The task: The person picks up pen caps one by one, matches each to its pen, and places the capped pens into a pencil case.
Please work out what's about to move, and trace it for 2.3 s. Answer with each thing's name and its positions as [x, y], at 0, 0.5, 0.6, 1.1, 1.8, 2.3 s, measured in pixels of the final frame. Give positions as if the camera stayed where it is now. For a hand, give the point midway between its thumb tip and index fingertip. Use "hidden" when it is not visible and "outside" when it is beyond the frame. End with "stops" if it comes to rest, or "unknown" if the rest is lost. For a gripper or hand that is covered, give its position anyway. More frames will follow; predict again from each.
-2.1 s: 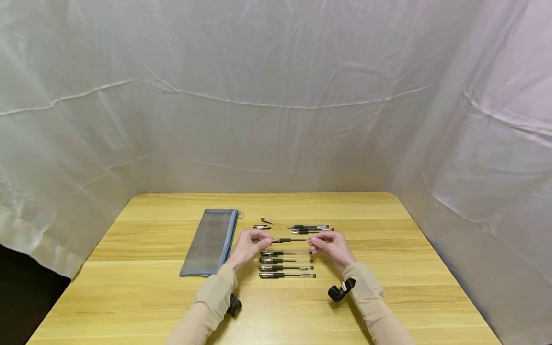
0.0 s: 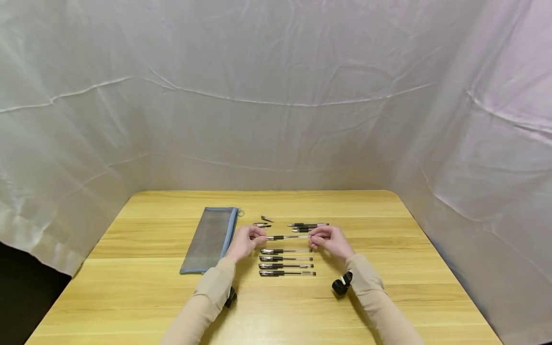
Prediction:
right hand: [312, 238] [310, 244] [310, 245] [310, 244] [325, 233] [326, 228]

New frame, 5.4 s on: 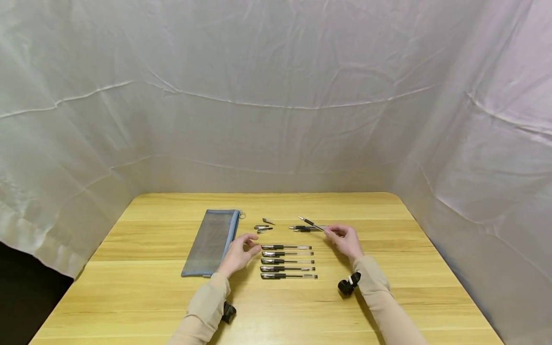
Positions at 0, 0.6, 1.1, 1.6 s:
left hand: [261, 243] [257, 232] stops

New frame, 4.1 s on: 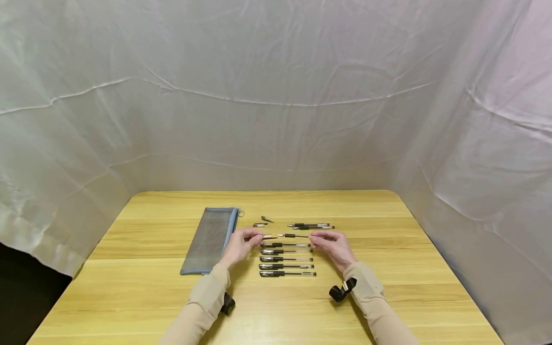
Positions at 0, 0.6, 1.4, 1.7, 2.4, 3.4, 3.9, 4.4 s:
black gel pen: [298, 236] [295, 237] [292, 238] [292, 238] [292, 237] [286, 234] stops

